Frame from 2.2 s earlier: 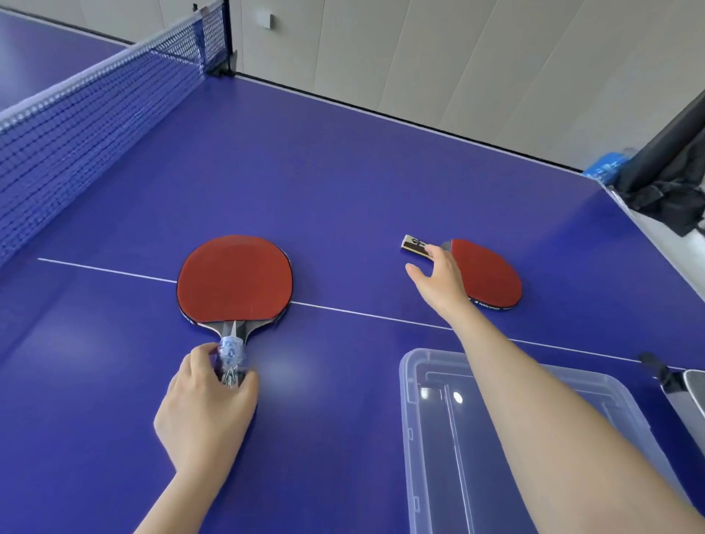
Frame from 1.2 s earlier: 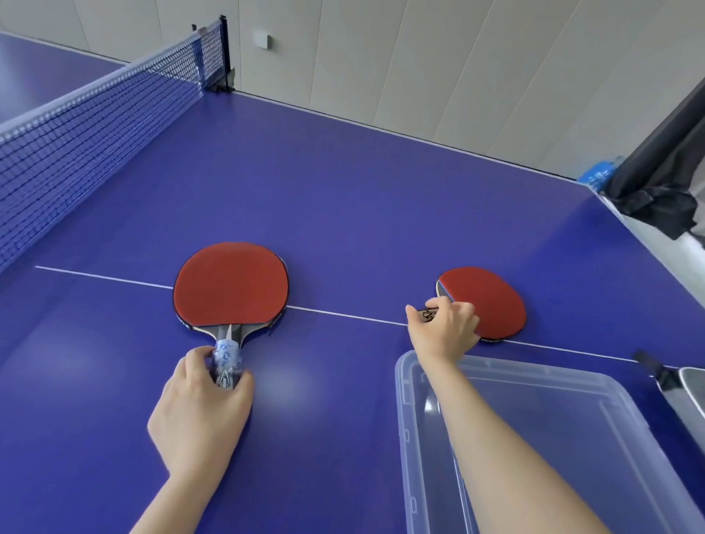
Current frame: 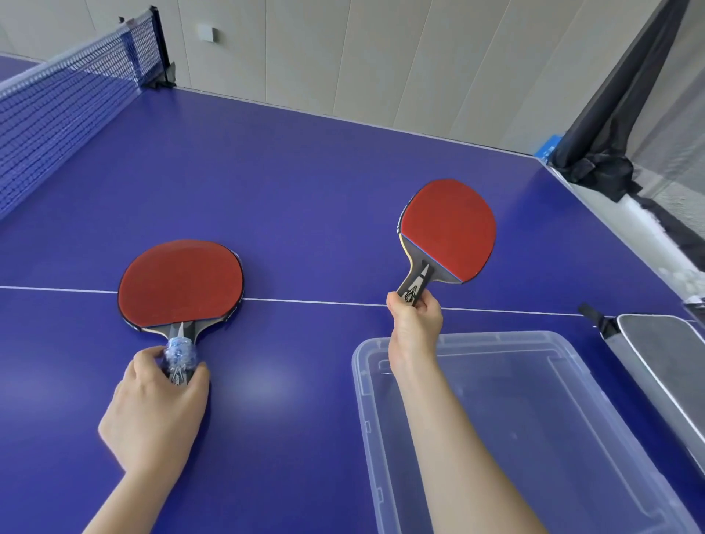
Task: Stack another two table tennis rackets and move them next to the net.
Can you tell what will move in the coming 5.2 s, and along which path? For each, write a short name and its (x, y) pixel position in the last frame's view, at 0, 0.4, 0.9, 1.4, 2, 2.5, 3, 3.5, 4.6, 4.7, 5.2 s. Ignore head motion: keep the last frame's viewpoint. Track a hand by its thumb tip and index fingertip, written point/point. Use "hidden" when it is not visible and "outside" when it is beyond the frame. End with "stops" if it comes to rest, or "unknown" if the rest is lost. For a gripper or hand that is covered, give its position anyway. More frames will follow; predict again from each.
red racket with blue-wrapped handle: (181, 291) (195, 290) (179, 294) outside hidden outside outside hidden hidden hidden outside
red racket with black handle: (444, 237) (448, 219) (448, 256) (653, 531) hidden outside outside outside outside outside outside
left hand: (195, 363)/(167, 357) (217, 362)/(196, 379) (214, 476)/(186, 449) unknown
right hand: (389, 294)/(402, 286) (399, 307)/(416, 288) (416, 415)/(425, 381) outside unknown

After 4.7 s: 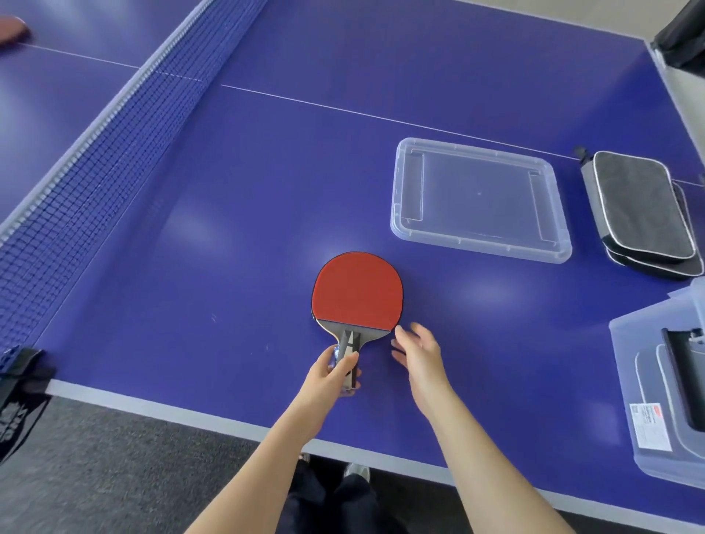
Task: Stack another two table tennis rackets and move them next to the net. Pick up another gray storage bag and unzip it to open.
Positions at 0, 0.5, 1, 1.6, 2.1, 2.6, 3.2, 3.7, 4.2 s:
red racket with blue-wrapped handle: hidden (328, 273) hidden hidden (160, 226) (151, 227) (169, 246) (185, 262) (185, 262)
red racket with black handle: (357, 299) (353, 317) (232, 287) (165, 270) (165, 271) (163, 269) (152, 260) stops
left hand: (356, 353)/(359, 352) (347, 377)/(352, 370) (192, 342)/(203, 333) (103, 315)/(106, 312) (111, 319)/(108, 311) (109, 318)/(101, 309) (167, 327)/(162, 286) (274, 322)/(270, 290) (461, 398)/(448, 340)
right hand: (397, 328)/(409, 321) (379, 316)/(383, 314) (247, 281)/(264, 278) (163, 263)/(182, 262) (164, 261)/(185, 269) (157, 276)/(191, 265) (217, 307)/(242, 279) (336, 346)/(360, 317) (524, 435)/(549, 395)

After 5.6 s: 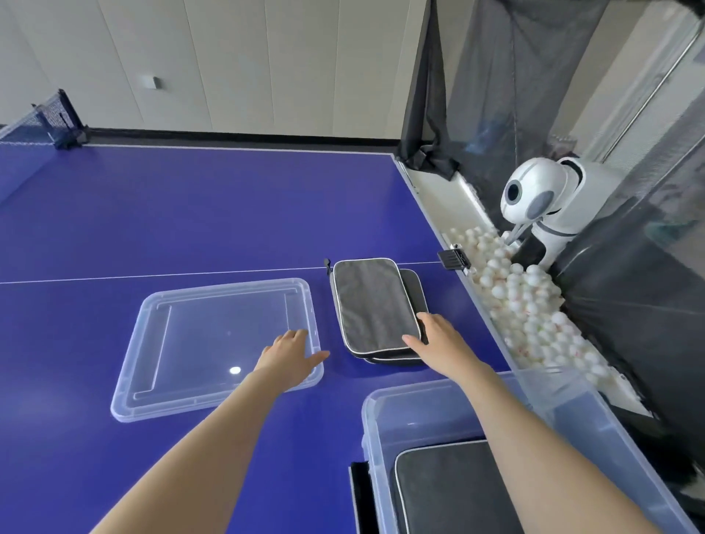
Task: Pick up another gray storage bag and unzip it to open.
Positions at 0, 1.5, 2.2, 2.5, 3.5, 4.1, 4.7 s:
gray zippered storage bag: (373, 305) (354, 289) (222, 336) (36, 455) outside outside outside
left hand: (327, 349)/(307, 331) (334, 290)/(307, 285) (152, 336)/(149, 331) outside outside outside outside
right hand: (405, 334)/(418, 312) (387, 277)/(390, 281) (261, 309)/(264, 311) (79, 436)/(88, 426) outside outside outside

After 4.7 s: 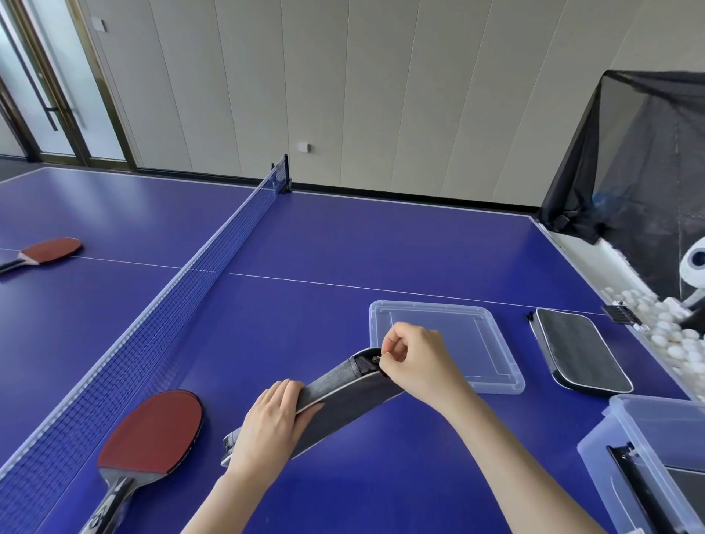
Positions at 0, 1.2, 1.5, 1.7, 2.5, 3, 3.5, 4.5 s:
gray zippered storage bag: (328, 400) (366, 383) (368, 361) (347, 330) (345, 296) (349, 299) (331, 302) (374, 422)
left hand: (318, 399)/(302, 401) (324, 357)/(304, 380) (314, 340)/(305, 372) (291, 324)/(292, 360) (294, 315)/(311, 351) (305, 323)/(328, 349) (290, 319)/(306, 347) (342, 381)/(316, 370)
right hand: (381, 353)/(383, 354) (460, 336)/(464, 337) (449, 347)/(451, 351) (442, 365)/(444, 370) (395, 406)/(394, 409) (382, 399)/(379, 404) (391, 408)/(393, 403) (428, 401)/(425, 425)

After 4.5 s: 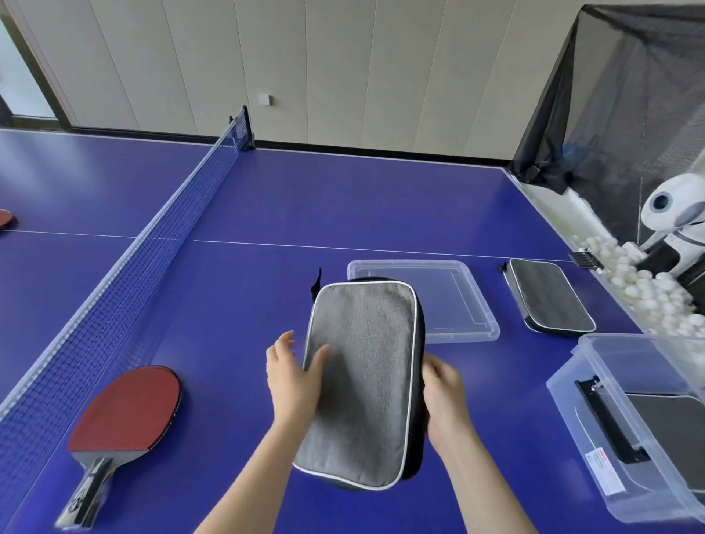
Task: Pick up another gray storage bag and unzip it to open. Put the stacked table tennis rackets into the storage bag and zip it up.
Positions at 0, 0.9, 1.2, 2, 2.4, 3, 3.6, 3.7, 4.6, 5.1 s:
red racket with blue-wrapped handle: (166, 420) (166, 420) (166, 420) (166, 420) (166, 420) (166, 420) (166, 420) (131, 370) (154, 358) (260, 342)
red racket with black handle: (123, 417) (123, 417) (123, 417) (123, 417) (123, 417) (123, 417) (123, 417) (125, 417) (148, 407) (250, 393)
gray zippered storage bag: (360, 381) (381, 417) (381, 448) (376, 450) stops
left hand: (325, 343)/(296, 335) (291, 398)/(294, 371) (277, 432)/(284, 408) (343, 460)/(318, 434) (342, 461)/(318, 436) (239, 433)/(223, 411) (92, 419)/(70, 414) (96, 417)/(78, 413) (120, 403)/(105, 403) (226, 388)/(213, 387)
right hand: (414, 356)/(411, 379) (469, 383)/(488, 405) (480, 416)/(493, 435) (414, 457)/(420, 428) (415, 451)/(421, 429) (348, 423)/(361, 393) (172, 417)/(196, 400) (157, 418)/(186, 403) (176, 402)/(206, 388) (276, 392)/(297, 378)

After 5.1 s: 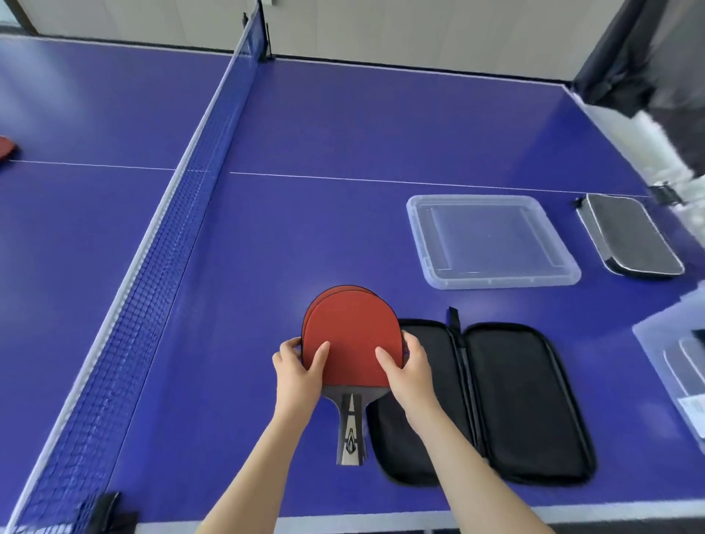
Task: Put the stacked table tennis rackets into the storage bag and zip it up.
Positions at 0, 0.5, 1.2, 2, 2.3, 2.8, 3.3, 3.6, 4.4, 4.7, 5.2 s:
red racket with blue-wrapped handle: (345, 290) (490, 311) (502, 330) hidden hidden hidden hidden hidden hidden hidden hidden
red racket with black handle: (351, 346) (518, 370) (539, 379) (543, 375) (548, 373) (548, 373) (548, 373) (548, 373) hidden hidden hidden
gray zippered storage bag: (476, 403) (476, 403) (476, 403) (476, 403) (476, 403) (482, 403) (565, 408) (583, 396) (535, 402) (538, 401) (549, 400)
left hand: (325, 341)/(304, 338) (484, 369)/(460, 359) (500, 378)/(475, 371) (506, 374)/(480, 373) (443, 383)/(411, 364) (403, 415)/(379, 397) (558, 454)/(520, 393) (657, 493)/(574, 397) (582, 437)/(531, 388) (583, 434)/(532, 390) (536, 391)/(495, 355)
right hand: (378, 345)/(394, 329) (539, 372)/(545, 353) (552, 380)/(559, 368) (547, 368)/(551, 358) (565, 380)/(572, 368) (567, 396)/(573, 384) (556, 368)/(548, 353) (571, 370)/(566, 358) (581, 391)/(581, 390) (561, 395)/(561, 394) (566, 398)/(571, 390)

